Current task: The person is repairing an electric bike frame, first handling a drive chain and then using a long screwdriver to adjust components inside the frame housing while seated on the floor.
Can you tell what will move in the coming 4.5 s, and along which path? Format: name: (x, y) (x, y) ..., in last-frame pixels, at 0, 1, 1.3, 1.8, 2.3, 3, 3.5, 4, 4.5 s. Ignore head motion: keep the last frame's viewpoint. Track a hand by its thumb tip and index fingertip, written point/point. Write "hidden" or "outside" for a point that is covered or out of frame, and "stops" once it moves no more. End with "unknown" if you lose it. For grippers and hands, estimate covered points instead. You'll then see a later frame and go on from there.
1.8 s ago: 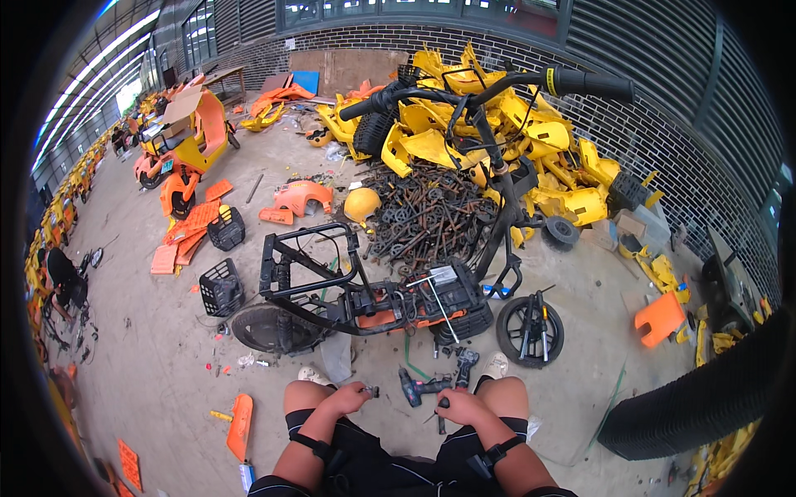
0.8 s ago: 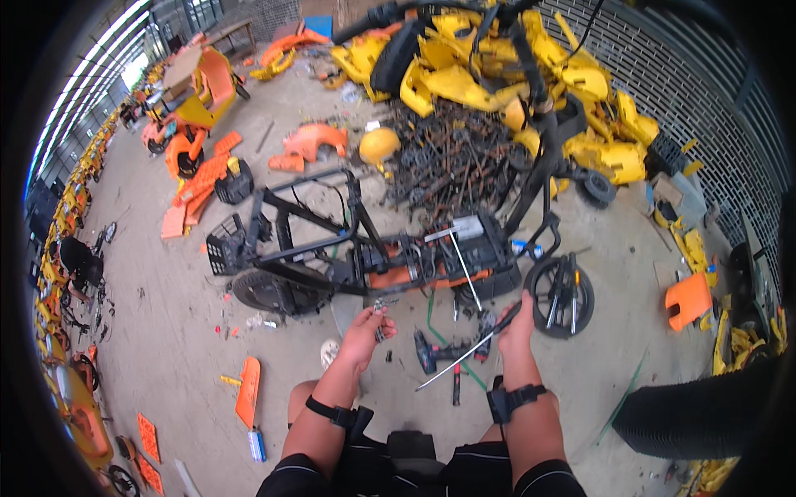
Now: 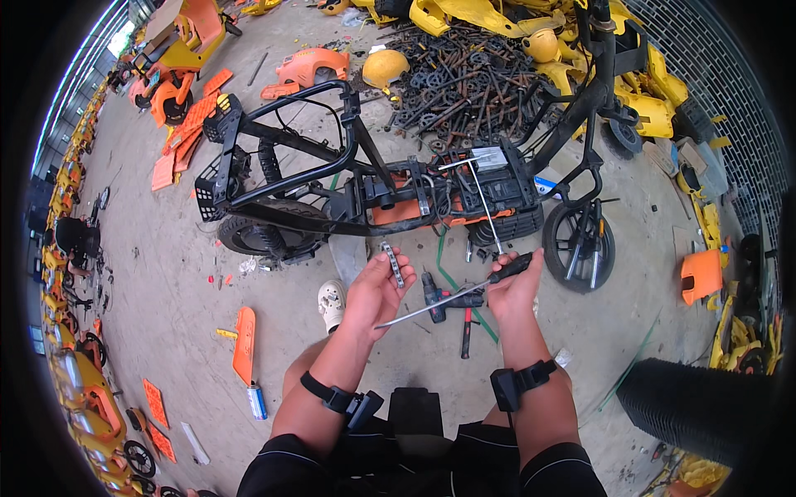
long black-handled screwdriver: (470, 288) (486, 249) (486, 242) (474, 243) (475, 244) (498, 261) (471, 272) (477, 251) (483, 268)
silver chain-like metal loop: (394, 266) (380, 239) (376, 235) (368, 240) (378, 245) (401, 253) (426, 250) (440, 256) (455, 251)
left hand: (382, 257)/(396, 252) (384, 244)/(384, 236) (383, 240)/(381, 233) (387, 242)/(386, 238) (398, 249)/(396, 243) (416, 260)/(418, 254) (449, 271)/(452, 259) (429, 263)/(427, 256) (428, 273)/(429, 272)
right hand: (541, 249)/(513, 257) (570, 236)/(544, 242) (562, 225)/(545, 232) (532, 221)/(522, 222) (527, 226)/(526, 222) (536, 233)/(537, 225) (449, 263)/(451, 264) (456, 247)/(462, 249) (483, 238)/(485, 240)

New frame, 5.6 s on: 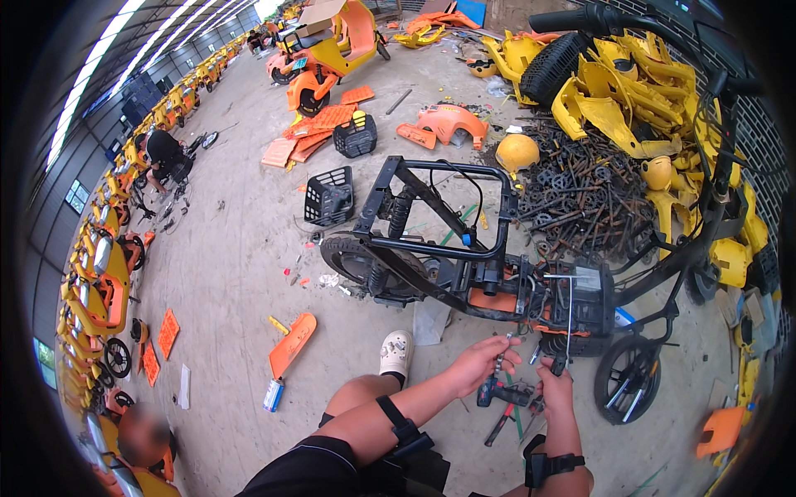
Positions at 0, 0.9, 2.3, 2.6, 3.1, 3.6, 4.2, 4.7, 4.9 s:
long black-handled screwdriver: (555, 370) (557, 372) (555, 352) (557, 351) (554, 346) (576, 351) (570, 327) (585, 324) (578, 326)
silver chain-like metal loop: (502, 354) (496, 351) (487, 327) (482, 327) (486, 317) (494, 320) (493, 314) (523, 308) (515, 315)
left hand: (504, 342)/(519, 341) (491, 337)/(504, 337) (480, 314)/(492, 307) (474, 313)/(485, 306) (495, 329)/(488, 303) (508, 335)/(498, 312) (517, 324)/(501, 304) (548, 323)/(531, 305) (543, 328)/(528, 312)
right hand: (540, 367)/(541, 366) (618, 358)/(592, 355) (609, 356)/(591, 357) (609, 355)/(595, 355) (602, 351)/(597, 350) (600, 351)/(599, 347) (603, 319)/(592, 326) (619, 307)/(608, 317) (616, 310)/(604, 321)

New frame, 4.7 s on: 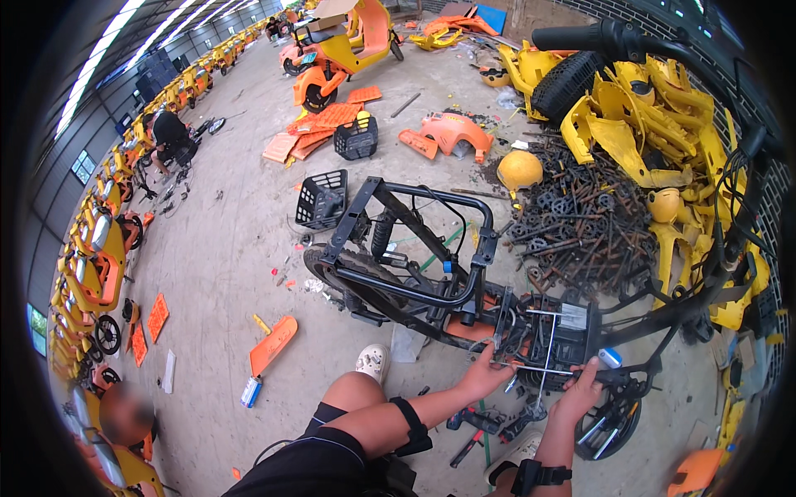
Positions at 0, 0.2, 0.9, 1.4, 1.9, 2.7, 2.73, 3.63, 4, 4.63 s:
long black-handled screwdriver: (557, 372) (550, 373) (527, 403) (513, 413) (515, 420) (512, 415) (512, 414) (522, 411) stops
silver chain-like metal loop: (495, 347) (486, 353) (473, 380) (460, 400) (455, 399) (457, 398) (456, 398) (457, 392) stops
left hand: (519, 366)/(505, 343) (513, 371)/(501, 350) (488, 393)/(473, 379) (477, 407)/(454, 398) (475, 416)/(456, 410) (468, 411)/(457, 406) (468, 411)/(457, 406) (458, 402)/(458, 392) (462, 399)/(459, 386) (466, 399)/(458, 384)
right hand: (596, 360)/(583, 367) (593, 362)/(579, 371) (573, 388)/(552, 396) (560, 398)/(539, 406) (560, 402)/(539, 411) (556, 396)/(534, 406) (555, 395)/(534, 406) (560, 394)/(540, 402) (559, 390)/(539, 399) (530, 398)/(520, 396)

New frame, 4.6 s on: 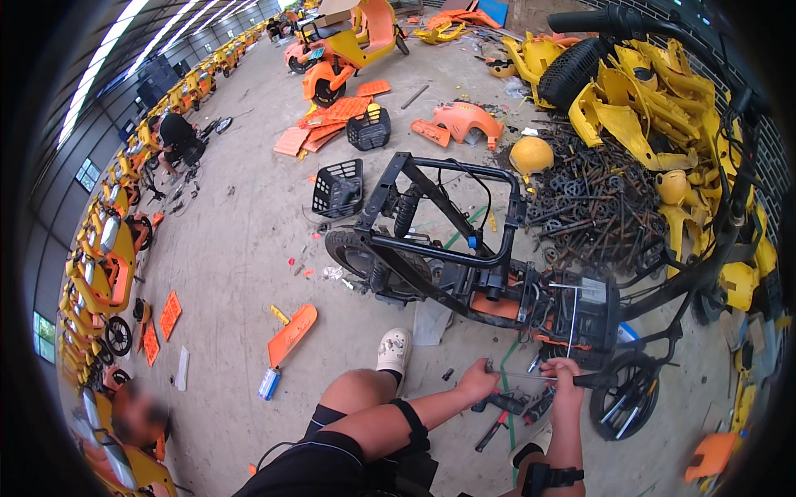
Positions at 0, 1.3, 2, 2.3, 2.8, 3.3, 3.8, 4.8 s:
long black-handled screwdriver: (553, 380) (577, 414) (554, 386) (559, 386) (553, 380) (565, 379) (562, 374) (570, 377)
silver chain-like metal loop: (489, 367) hidden (494, 361) (497, 360) hidden hidden hidden (509, 357)
left hand: (496, 374)/(486, 361) (505, 410)/(502, 406) (494, 374)/(494, 364) (497, 373)/(498, 362) (501, 374)/(501, 356) (514, 374)/(513, 362) (518, 372)/(519, 361) (511, 367)/(509, 355)
right hand: (562, 365)/(552, 364) (593, 409)/(593, 415) (600, 380)/(601, 370) (599, 378)/(599, 368) (595, 367)/(589, 363) (595, 364)/(590, 359) (593, 361)/(588, 359) (618, 363)/(610, 362)

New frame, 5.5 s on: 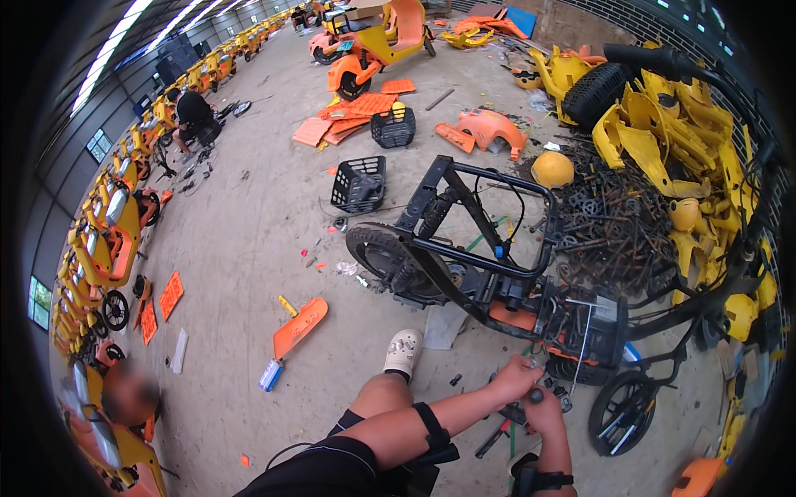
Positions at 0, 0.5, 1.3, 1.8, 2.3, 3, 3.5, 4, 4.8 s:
long black-handled screwdriver: (535, 396) (537, 397) (535, 400) (530, 403) (523, 401) (560, 385) (566, 373) (575, 373) (584, 376)
silver chain-like metal loop: (534, 362) (529, 366) (534, 377) (525, 380) (512, 377) (503, 365) (504, 350) (515, 340) (524, 348)
left hand: (540, 371)/(530, 366) (533, 374)/(529, 371) (544, 384)/(526, 376) (537, 387)/(520, 377) (527, 383)/(515, 380) (508, 353)/(513, 354) (506, 347)/(511, 344) (515, 334)/(517, 327) (521, 342)/(530, 334)
right hand: (523, 397)/(527, 392) (519, 398)/(524, 394) (516, 400)/(525, 391) (512, 402)/(522, 395) (509, 403)/(517, 397) (558, 376)/(554, 381) (613, 381)/(603, 383) (618, 381)/(609, 385) (625, 383)/(618, 382)

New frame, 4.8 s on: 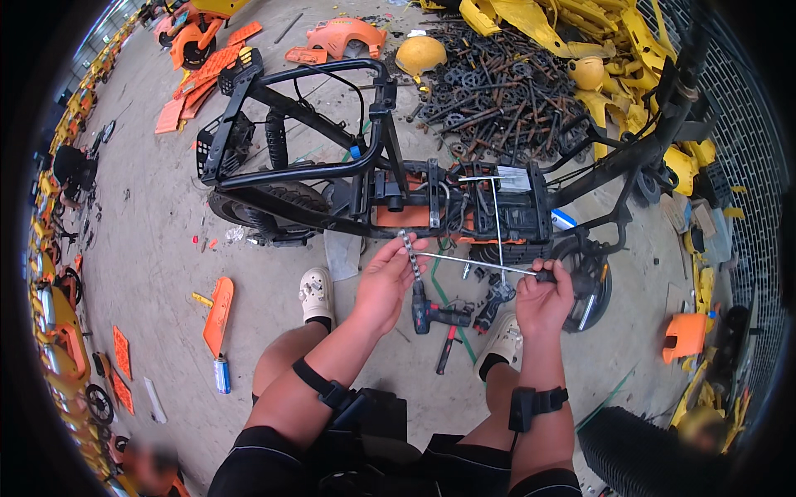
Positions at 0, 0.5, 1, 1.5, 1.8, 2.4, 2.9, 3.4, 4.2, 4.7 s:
long black-handled screwdriver: (502, 267) (504, 271) (504, 274) (506, 276) (513, 280) (499, 297) (501, 297) (503, 288) (494, 280) (490, 280)
silver chain-like metal loop: (410, 255) (408, 258) (407, 260) (407, 261) (406, 263) (408, 275) (408, 280) (394, 275) (370, 270) (371, 274)
left hand: (403, 249)/(413, 236) (400, 251)/(412, 240) (399, 251)/(409, 240) (400, 251)/(409, 242) (401, 254)/(408, 247) (409, 272)/(415, 272) (411, 277)/(416, 277) (404, 280)/(402, 269) (398, 274)/(398, 255) (395, 274)/(395, 252)
right hand: (560, 264)/(551, 266) (549, 272)/(543, 260) (552, 276)/(548, 257) (548, 276)/(545, 259) (538, 278)/(534, 261) (494, 287)/(487, 291) (508, 276)/(494, 285) (530, 262)/(505, 277) (544, 262)/(524, 272) (538, 264)/(524, 275)

